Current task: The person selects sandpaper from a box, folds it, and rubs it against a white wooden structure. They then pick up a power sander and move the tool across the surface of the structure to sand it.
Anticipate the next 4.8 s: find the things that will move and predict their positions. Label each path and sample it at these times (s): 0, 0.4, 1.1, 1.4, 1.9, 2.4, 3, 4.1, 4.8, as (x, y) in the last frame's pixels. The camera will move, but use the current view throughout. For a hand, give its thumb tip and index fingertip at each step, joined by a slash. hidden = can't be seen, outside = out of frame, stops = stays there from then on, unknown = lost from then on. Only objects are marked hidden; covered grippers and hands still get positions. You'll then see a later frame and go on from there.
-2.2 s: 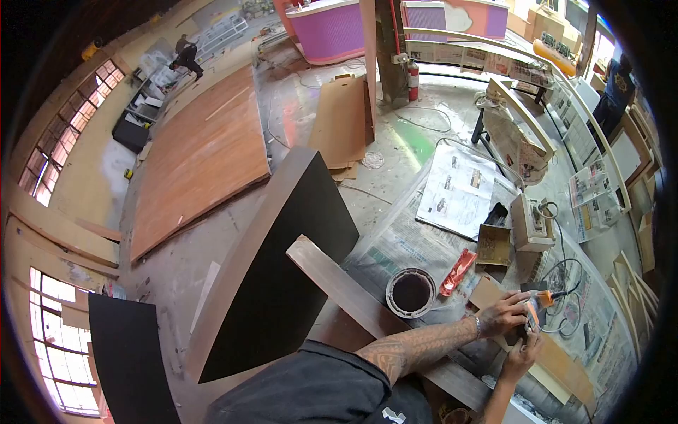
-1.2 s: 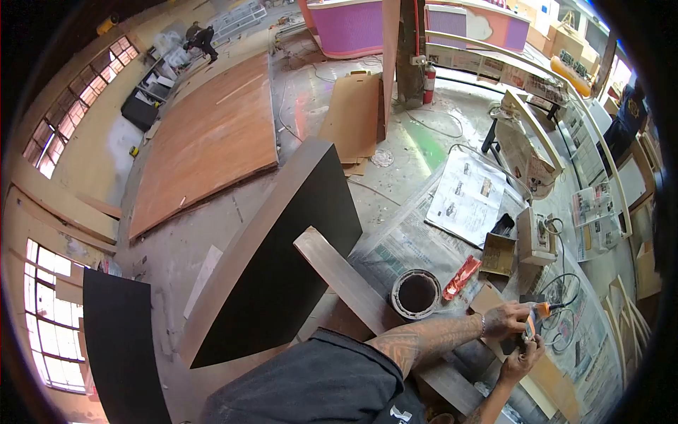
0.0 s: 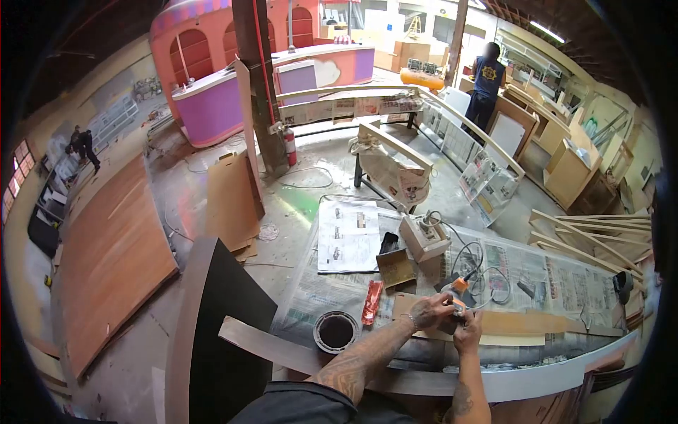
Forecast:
orange and grey corded power sander: (453, 305) (454, 307) (458, 300) (473, 300) (479, 271) (535, 268) hidden hidden outside
left hand: (445, 312)/(453, 306) (447, 314)/(452, 308) (447, 307)/(452, 286) (468, 308)/(467, 280) (448, 272)/(473, 268) (459, 259)/(498, 263) (467, 345)/(458, 309) (470, 306)/(449, 295) (526, 410)/(512, 411)
right hand: (461, 322)/(461, 311) (460, 321)/(460, 313) (461, 301)/(470, 289) (475, 294)/(474, 274) (518, 303)/(561, 262) (520, 308)/(575, 300) unknown

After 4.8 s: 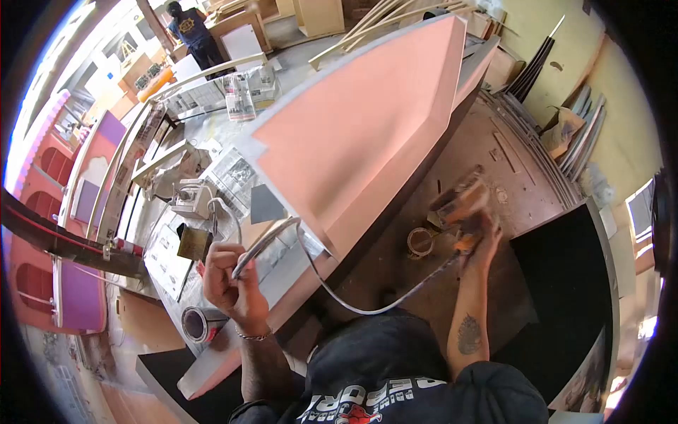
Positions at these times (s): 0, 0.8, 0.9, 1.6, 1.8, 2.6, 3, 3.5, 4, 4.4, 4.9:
orange and grey corded power sander: (464, 204) (405, 160) (403, 156) (388, 130) (387, 121) (422, 71) (379, 98) (324, 145) (322, 146) (329, 140) (401, 94)
left hand: (249, 251)/(247, 263) (294, 273)/(293, 287) (280, 270)/(279, 283) (271, 261)/(272, 264) (271, 262)/(271, 264) (277, 261)/(272, 261) (277, 262)/(275, 265) (279, 263)/(276, 266) (277, 262)/(275, 268) (277, 262)/(275, 267) (276, 263)/(271, 263)
right hand: (490, 213)/(486, 209) (421, 166)/(442, 148) (413, 167)/(440, 146) (387, 154)/(430, 125) (384, 146)/(428, 114) (438, 77)/(458, 73) (385, 114)/(432, 84) (336, 173)/(375, 125) (331, 176)/(366, 126) (337, 175)/(365, 125) (398, 115)/(439, 80)

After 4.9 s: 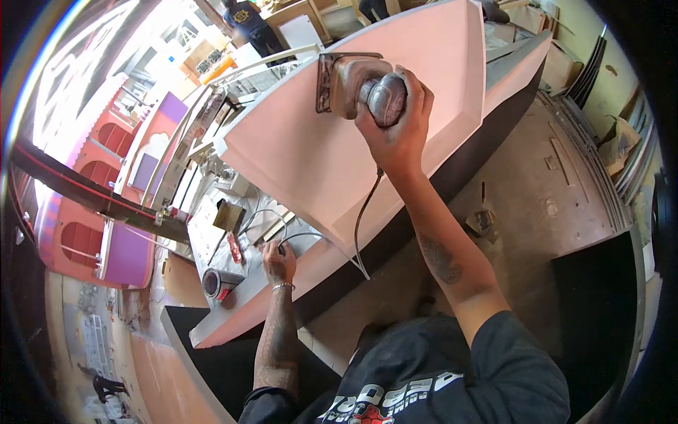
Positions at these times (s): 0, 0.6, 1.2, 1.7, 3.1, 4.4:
orange and grey corded power sander: (358, 88) (304, 150) (285, 151) (265, 135) (358, 70) (404, 52)
right hand: (361, 109)/(398, 67) (314, 188)/(307, 159) (301, 193)/(284, 161) (282, 178)/(260, 141) (364, 93)/(399, 49) (404, 71)/(442, 36)

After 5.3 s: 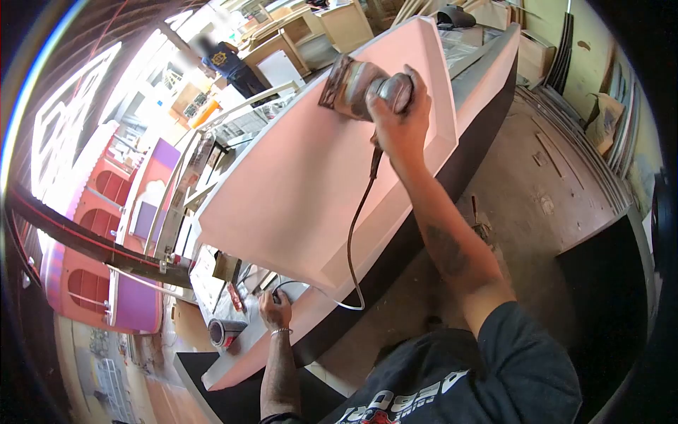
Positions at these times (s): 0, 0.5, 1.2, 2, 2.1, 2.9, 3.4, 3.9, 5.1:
orange and grey corded power sander: (362, 90) (281, 176) (310, 160) (290, 232) (289, 234) (274, 236) (236, 217) (292, 223) (321, 249)
right hand: (374, 98)/(408, 68) (295, 214)/(292, 166) (322, 181)/(349, 138) (303, 255)/(293, 241) (303, 259)/(293, 245) (291, 267)/(273, 254) (259, 249)/(224, 235) (305, 251)/(295, 237) (332, 272)/(324, 267)

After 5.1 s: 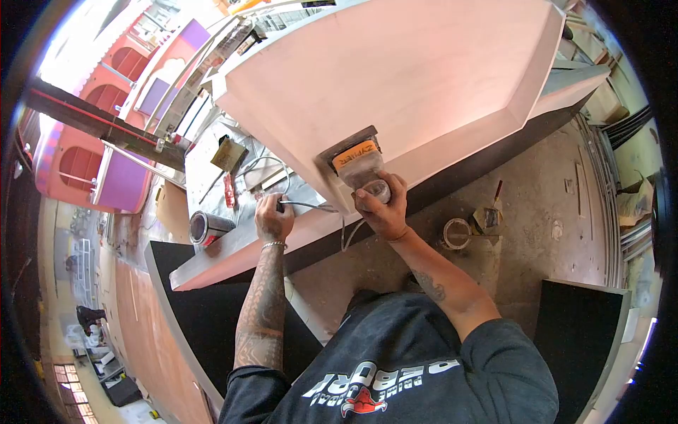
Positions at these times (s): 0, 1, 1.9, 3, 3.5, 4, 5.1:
orange and grey corded power sander: (358, 166) (356, 171) (450, 88) (511, 24) (551, 32) (551, 36) (567, 36)
left hand: (285, 195)/(282, 194) (284, 195)/(281, 194) (285, 198)/(283, 195) (270, 134)/(227, 118) (251, 107)/(228, 123) (256, 107)/(230, 132) (253, 108)/(231, 126)
right hand: (358, 196)/(356, 189) (354, 199)/(355, 190) (463, 98)/(498, 100) (502, 38)/(569, 45) (558, 38)/(587, 61) (557, 45)/(581, 60) (559, 45)/(585, 41)

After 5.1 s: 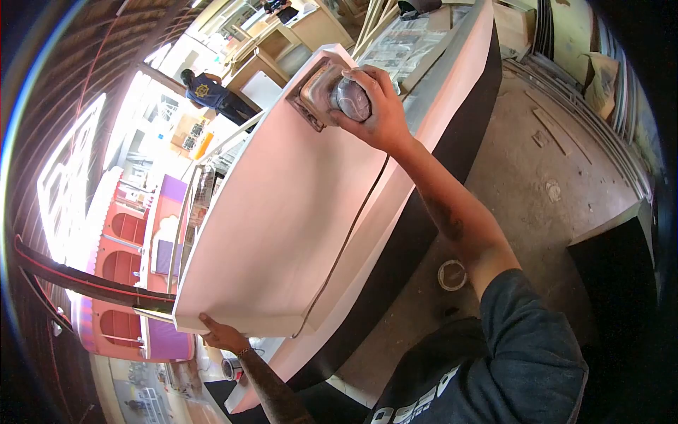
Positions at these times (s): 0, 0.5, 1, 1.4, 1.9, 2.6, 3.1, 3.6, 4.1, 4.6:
orange and grey corded power sander: (331, 93) (330, 94) (350, 121) (333, 95) (327, 87) (342, 103) (330, 88) (350, 110) (374, 134) (352, 105)
right hand: (335, 112)/(348, 70) (340, 112)/(350, 71) (360, 140)/(368, 108) (342, 112)/(348, 76) (337, 104)/(343, 65) (351, 123)/(359, 86) (340, 105)/(347, 65) (361, 130)/(367, 97) (381, 156)/(385, 129) (360, 127)/(362, 93)

